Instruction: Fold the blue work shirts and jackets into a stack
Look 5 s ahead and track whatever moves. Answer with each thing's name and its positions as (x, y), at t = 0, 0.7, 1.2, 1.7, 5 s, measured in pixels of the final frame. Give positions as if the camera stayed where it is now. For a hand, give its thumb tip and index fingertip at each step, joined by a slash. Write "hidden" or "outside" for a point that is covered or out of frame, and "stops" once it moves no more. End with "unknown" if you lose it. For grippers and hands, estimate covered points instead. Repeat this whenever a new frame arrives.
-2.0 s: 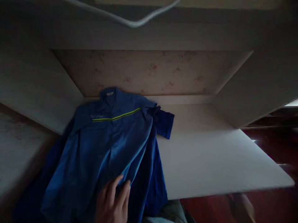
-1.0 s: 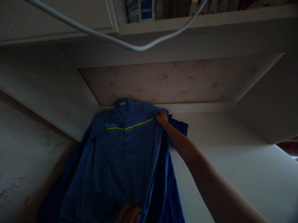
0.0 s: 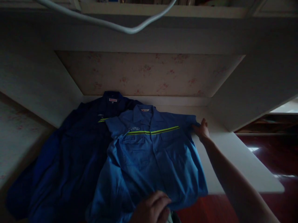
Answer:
left hand: (166, 210)/(171, 200) (100, 191)/(100, 182) (124, 135)/(121, 131) unknown
right hand: (192, 125)/(201, 117) (181, 177)/(176, 164) (185, 126)/(184, 123) (187, 120)/(188, 121) (195, 122)/(196, 122)

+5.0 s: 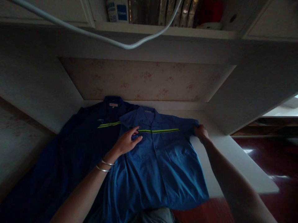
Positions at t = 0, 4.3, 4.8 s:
light blue short-sleeved work shirt: (156, 164) (155, 193) (155, 183)
right hand: (194, 126)/(195, 126) outside unknown

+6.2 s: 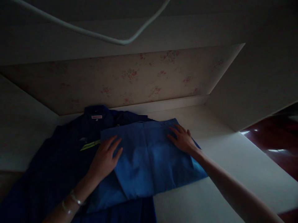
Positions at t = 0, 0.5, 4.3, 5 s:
light blue short-sleeved work shirt: (147, 161) (164, 152) (207, 131) (207, 131)
navy work shirt with thin yellow stripe: (70, 164) (70, 164) (141, 178) (140, 170)
left hand: (120, 148)/(121, 139) (141, 147)/(138, 138) (97, 136)/(97, 135) (94, 123)/(93, 120)
right hand: (169, 135)/(169, 128) (182, 140)/(179, 133) (179, 118)/(178, 115) (162, 106)/(165, 104)

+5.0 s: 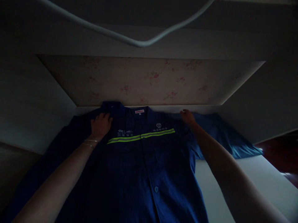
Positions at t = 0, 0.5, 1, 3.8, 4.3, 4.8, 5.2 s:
navy work shirt with thin yellow stripe: (147, 170) (149, 175) (151, 186) hidden hidden (152, 181) (150, 182)
left hand: (112, 117)/(110, 115) (91, 153)/(84, 147) (91, 148)/(89, 147) unknown

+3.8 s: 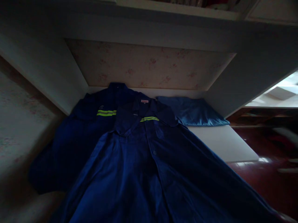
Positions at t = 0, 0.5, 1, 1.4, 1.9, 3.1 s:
navy work shirt with thin yellow stripe: hidden hidden (148, 131) (146, 129) (163, 138) (190, 107)

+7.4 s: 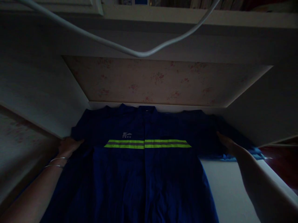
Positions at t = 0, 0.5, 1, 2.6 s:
dark blue work shirt with wide reflective stripe: hidden hidden (144, 171) (144, 178)

